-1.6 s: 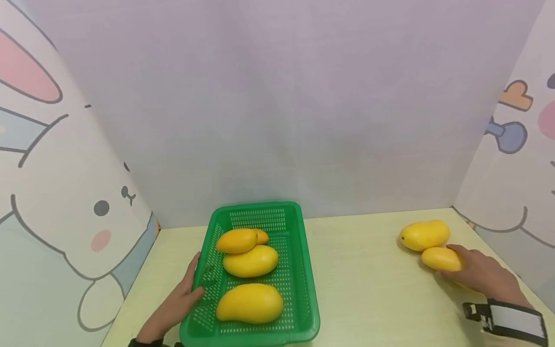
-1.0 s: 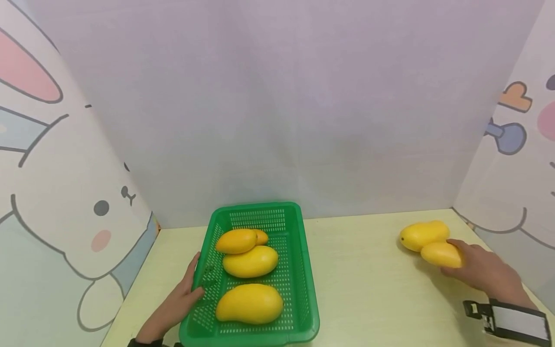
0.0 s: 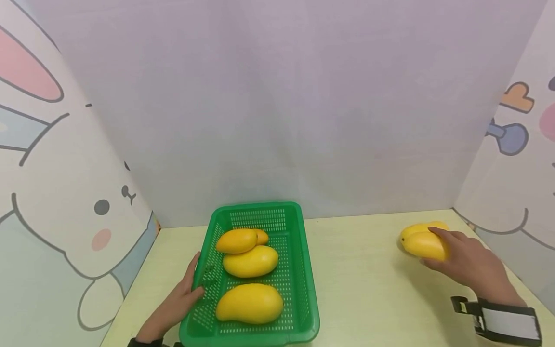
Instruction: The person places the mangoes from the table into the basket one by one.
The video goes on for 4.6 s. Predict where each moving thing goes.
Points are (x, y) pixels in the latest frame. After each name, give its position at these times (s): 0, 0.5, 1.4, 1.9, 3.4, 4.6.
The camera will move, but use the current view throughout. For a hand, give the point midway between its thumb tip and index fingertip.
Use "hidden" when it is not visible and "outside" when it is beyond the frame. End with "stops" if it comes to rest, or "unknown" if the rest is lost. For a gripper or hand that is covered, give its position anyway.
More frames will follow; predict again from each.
large yellow mango: (430, 247) (420, 244) (394, 248) (383, 249) (364, 254) (347, 258)
right hand: (427, 245) (414, 242) (389, 245) (377, 246) (360, 251) (343, 255)

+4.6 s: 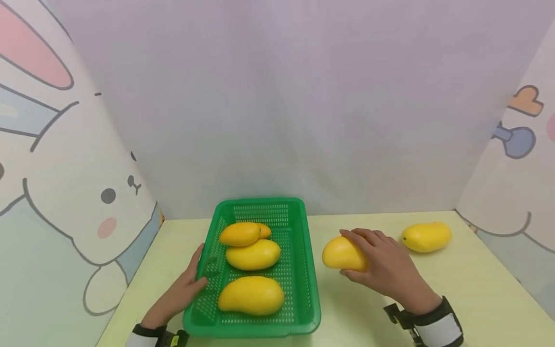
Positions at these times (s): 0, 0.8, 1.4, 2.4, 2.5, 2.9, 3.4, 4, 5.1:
large yellow mango: (349, 254) (331, 250) (312, 249) (276, 253) (274, 254) (264, 256) (252, 263) (245, 261) (240, 268)
right hand: (345, 251) (328, 248) (307, 247) (274, 252) (272, 253) (263, 256) (252, 262) (246, 261) (239, 270)

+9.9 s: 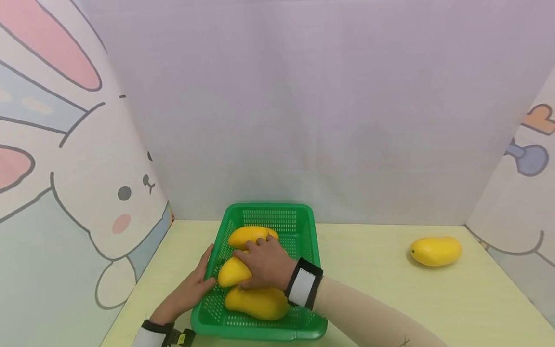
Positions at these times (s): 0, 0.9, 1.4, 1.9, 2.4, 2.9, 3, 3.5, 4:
right hand: (240, 269) (244, 266) (250, 261) (265, 250) (291, 240) (310, 241) (316, 242) (337, 247) (344, 251)

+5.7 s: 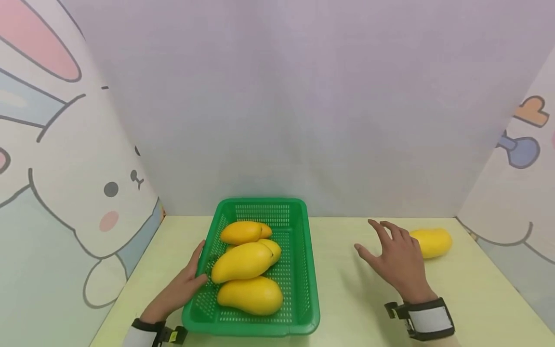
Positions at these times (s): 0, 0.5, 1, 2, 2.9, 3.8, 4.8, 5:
yellow mango with dark stem spot: (429, 243) (429, 243) (429, 243) (429, 243) (424, 240) (423, 236) (405, 221) (395, 216)
right hand: (366, 235) (383, 232) (396, 228) (410, 224) (406, 233) (407, 234) (392, 224) (382, 221)

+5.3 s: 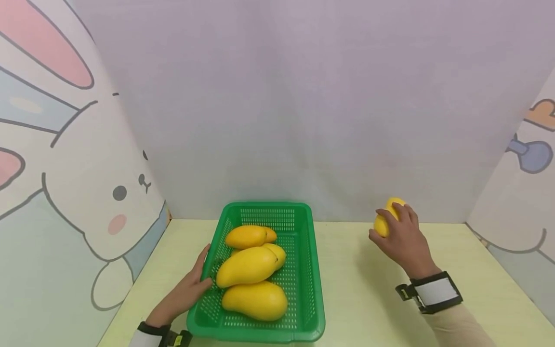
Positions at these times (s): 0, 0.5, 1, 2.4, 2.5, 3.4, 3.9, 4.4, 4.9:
yellow mango with dark stem spot: (390, 217) (373, 217) (359, 214) (306, 217) (304, 218) (288, 223) (285, 225) (284, 229) (284, 232)
right hand: (377, 222) (362, 224) (349, 221) (299, 228) (297, 229) (281, 235) (279, 237) (277, 240) (277, 242)

